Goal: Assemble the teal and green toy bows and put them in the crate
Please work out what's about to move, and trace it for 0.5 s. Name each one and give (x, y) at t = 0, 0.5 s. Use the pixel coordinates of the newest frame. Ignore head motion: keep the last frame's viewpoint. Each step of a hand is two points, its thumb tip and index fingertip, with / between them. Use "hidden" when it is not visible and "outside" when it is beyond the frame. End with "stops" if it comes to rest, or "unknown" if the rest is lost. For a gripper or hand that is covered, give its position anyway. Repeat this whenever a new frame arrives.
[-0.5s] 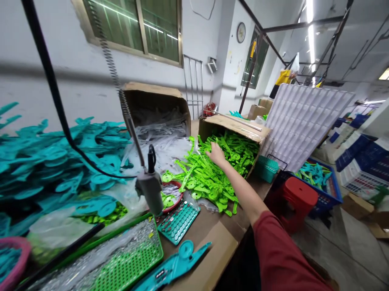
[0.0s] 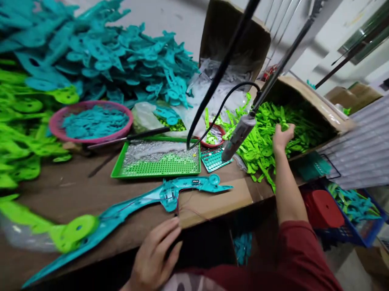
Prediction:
left hand: (173, 240)/(181, 229) outside/(195, 267)
right hand: (286, 117)/(281, 119) (224, 280)/(229, 266)

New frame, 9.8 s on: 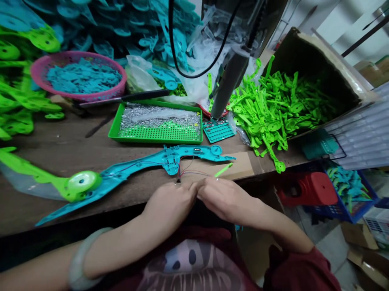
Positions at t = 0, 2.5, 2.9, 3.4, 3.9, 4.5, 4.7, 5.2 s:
green bow limb with round disc: (219, 173) (205, 194) (196, 189) (191, 188) (200, 182) (207, 181) (208, 180) (210, 181)
right hand: (204, 197)/(202, 203) (216, 182)/(212, 182) (211, 169)/(207, 171) (209, 171)/(206, 174) (208, 179)/(204, 179) (214, 182)/(208, 182) (215, 180)/(210, 181) (216, 188)/(205, 181)

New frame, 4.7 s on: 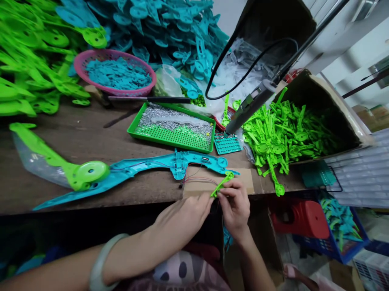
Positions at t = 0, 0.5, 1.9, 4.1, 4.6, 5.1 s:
left hand: (203, 201)/(204, 205) (196, 208)/(207, 203) (198, 205)/(203, 209) unknown
right hand: (222, 194)/(220, 194) (222, 202)/(213, 192) (218, 195)/(213, 195) unknown

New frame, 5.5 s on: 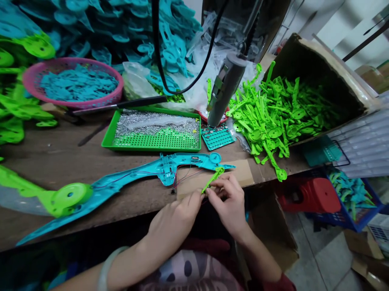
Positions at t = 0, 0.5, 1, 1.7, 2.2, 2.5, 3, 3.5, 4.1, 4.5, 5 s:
green bow limb with round disc: (207, 188) (207, 191) (205, 192) (204, 192) (202, 199) (201, 194) (200, 195) (203, 196) (207, 200) (212, 206) (213, 205)
left hand: (193, 201)/(193, 207) (201, 200)/(202, 212) (200, 201)/(199, 208) (195, 201)/(199, 205) (192, 206)/(196, 213) (189, 207)/(194, 211) (189, 207)/(196, 211) (186, 215)/(200, 208) (204, 211)/(205, 217) (205, 216)/(205, 224) (202, 214)/(206, 223)
right hand: (209, 189)/(209, 188) (214, 192)/(211, 193) (209, 196)/(203, 197) (207, 195)/(199, 193) (206, 199)/(199, 199) (203, 194)/(198, 196) (205, 199)/(195, 197) (205, 209)/(193, 204) (210, 200)/(219, 195) (210, 208)/(210, 197) (214, 206)/(212, 198)

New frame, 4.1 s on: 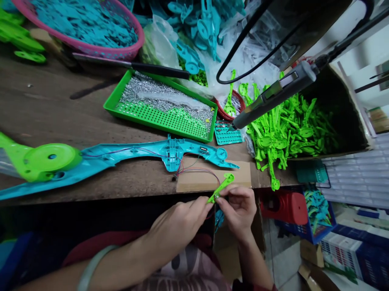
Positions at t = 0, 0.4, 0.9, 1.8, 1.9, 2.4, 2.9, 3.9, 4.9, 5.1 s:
teal toy bow body with green limb: (126, 151) (126, 151) (126, 151) (126, 151) (126, 151) (126, 151) (126, 151) (122, 149) (113, 159) (107, 160)
green bow limb with round disc: (213, 196) (218, 204) (220, 204) (216, 195) (215, 195) (214, 195) (219, 198) (325, 183) (240, 163) (230, 164)
left hand: (207, 206)/(203, 213) (211, 213)/(205, 220) (208, 210)/(207, 220) (205, 205)/(207, 206) (201, 204)/(206, 206) (188, 212)/(203, 203) (213, 207)/(208, 215) (233, 163)/(231, 155) (220, 188)/(225, 188) (210, 183)/(212, 182)
right hand: (221, 198)/(232, 195) (220, 206)/(217, 194) (224, 205)/(220, 196) (221, 197)/(220, 196) (221, 196)/(219, 196) (223, 207)/(214, 196) (225, 198)/(226, 197) (342, 185)/(333, 179) (257, 148)/(251, 153) (244, 149)/(239, 154)

